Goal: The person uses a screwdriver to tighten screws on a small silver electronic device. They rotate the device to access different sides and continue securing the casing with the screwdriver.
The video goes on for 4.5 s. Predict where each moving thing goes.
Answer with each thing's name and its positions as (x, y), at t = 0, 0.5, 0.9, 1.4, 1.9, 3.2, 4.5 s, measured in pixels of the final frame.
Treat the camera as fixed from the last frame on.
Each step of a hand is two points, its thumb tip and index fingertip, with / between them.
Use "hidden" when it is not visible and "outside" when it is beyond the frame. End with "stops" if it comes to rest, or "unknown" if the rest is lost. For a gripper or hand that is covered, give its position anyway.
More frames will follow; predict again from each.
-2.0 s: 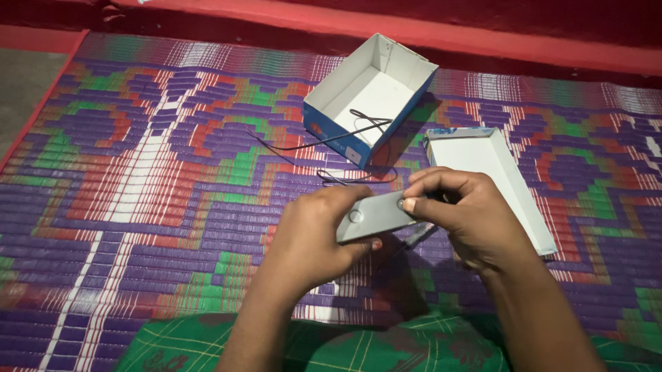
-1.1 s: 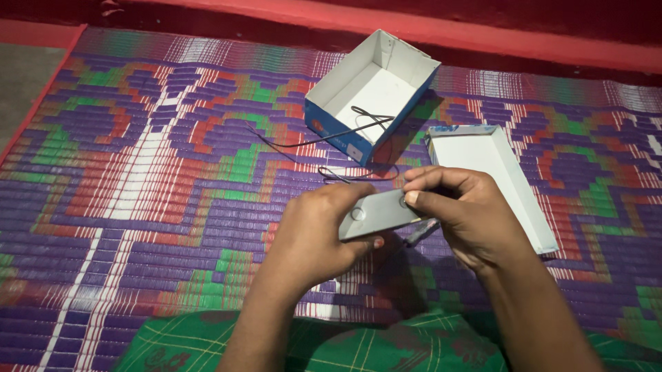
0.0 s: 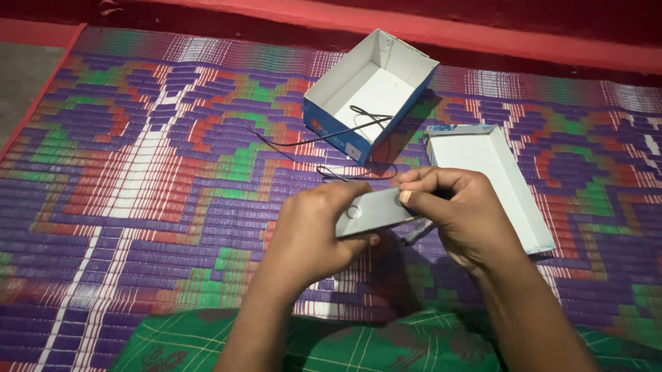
gray-handled screwdriver: (415, 234) (415, 234) (415, 234) (415, 234) (412, 227) (505, 161) (492, 170)
right hand: (406, 197)/(408, 195) (408, 199)/(407, 194) (410, 193)/(408, 192) (452, 167)/(443, 164) (405, 234)/(422, 228) (520, 162)/(583, 122) (564, 167)/(584, 131)

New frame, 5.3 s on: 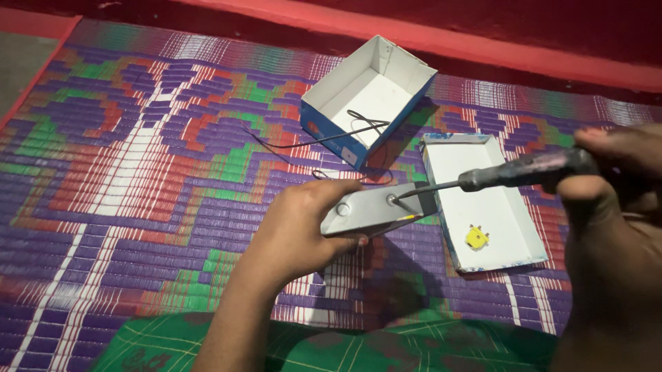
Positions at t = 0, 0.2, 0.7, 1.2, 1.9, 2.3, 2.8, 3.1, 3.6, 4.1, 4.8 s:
right hand: (559, 194)/(583, 159) (552, 199)/(586, 165) (566, 182)/(590, 153) (575, 176)/(586, 143) (559, 174)/(587, 152) (580, 188)/(595, 147) (564, 188)/(578, 142) (571, 189)/(585, 170) (572, 196)/(594, 169) (564, 192)/(585, 156) (498, 196)/(528, 147)

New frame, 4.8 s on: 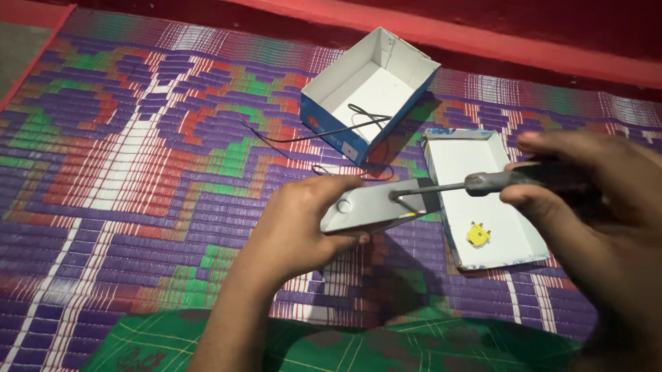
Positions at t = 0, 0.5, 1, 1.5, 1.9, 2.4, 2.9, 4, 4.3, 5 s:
gray-handled screwdriver: (494, 183) (527, 167) (506, 171) (503, 174) (503, 174) (516, 173) (505, 175) (491, 180) (491, 186) (497, 175)
right hand: (505, 195)/(537, 146) (556, 167)/(621, 129) (530, 173)/(603, 131) (523, 174)/(601, 132) (522, 175)/(598, 134) (538, 176)/(620, 127) (524, 177)/(605, 130) (554, 179)/(574, 157) (555, 191)/(574, 168) (564, 171)/(573, 165)

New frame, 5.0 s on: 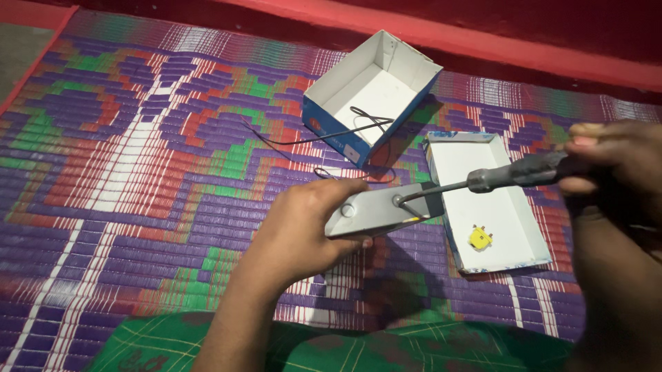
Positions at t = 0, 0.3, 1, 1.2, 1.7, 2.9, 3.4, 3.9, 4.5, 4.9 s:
gray-handled screwdriver: (499, 177) (495, 175) (525, 172) (516, 175) (506, 180) (498, 180) (497, 189) (487, 203) (504, 212) (482, 223)
right hand: (565, 173)/(574, 166) (561, 163)/(557, 154) (515, 162)/(591, 122) (508, 172)/(583, 130) (498, 176)/(563, 149) (488, 167)/(560, 140) (486, 172)/(560, 157) (480, 196)/(533, 216) (507, 217)/(526, 209) (480, 240)/(486, 213)

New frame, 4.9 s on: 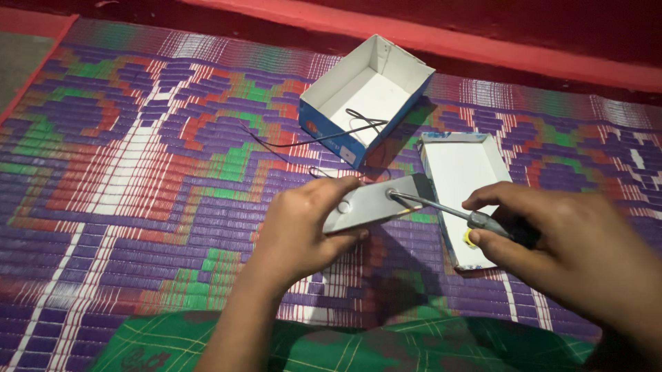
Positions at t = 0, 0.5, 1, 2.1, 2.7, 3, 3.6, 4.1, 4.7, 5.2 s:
silver and black electronic device: (374, 204) (370, 207) (361, 205) (340, 194) (343, 200) (343, 199) (345, 201) (344, 205) (341, 210) (341, 210)
gray-handled screwdriver: (474, 219) (466, 207) (418, 201) (441, 232) (419, 259) (422, 241) (422, 242) (424, 252) (419, 267) (426, 277)
left hand: (365, 235)/(359, 180) (353, 236)/(357, 184) (358, 241)/(350, 189) (303, 183)/(307, 178) (308, 187)/(309, 183) (309, 187)/(308, 183) (315, 188)/(311, 182) (317, 189)/(319, 189) (338, 213)/(312, 211) (337, 216)/(312, 213)
right hand: (472, 236)/(478, 210) (466, 216)/(462, 193) (395, 213)/(419, 180) (435, 245)/(438, 215) (417, 274)/(415, 242) (421, 258)/(419, 233) (423, 259)/(421, 236) (425, 271)/(421, 245) (416, 290)/(418, 263) (423, 277)/(411, 269)

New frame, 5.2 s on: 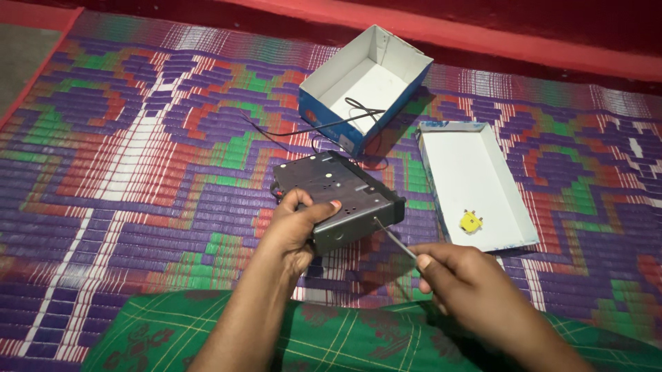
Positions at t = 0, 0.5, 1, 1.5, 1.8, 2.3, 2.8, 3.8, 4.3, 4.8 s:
gray-handled screwdriver: (420, 261) (422, 266) (431, 243) (418, 237) (419, 241) (413, 244) (415, 263) (422, 274) (422, 269) (438, 233)
left hand: (335, 203)/(311, 200) (336, 203)/(310, 200) (327, 189)/(303, 192) (327, 189)/(303, 189) (329, 188)/(305, 189) (337, 197)/(311, 196) (356, 219)/(328, 207) (341, 207)/(317, 198) (334, 195)/(307, 191) (330, 190)/(304, 189)
right hand: (416, 261)/(405, 254) (431, 255)/(404, 257) (420, 261)/(429, 229) (427, 264)/(417, 228) (419, 265)/(413, 230) (420, 273)/(410, 239) (417, 285)/(410, 258) (424, 264)/(415, 265) (432, 255)/(411, 255) (436, 250)/(429, 220)

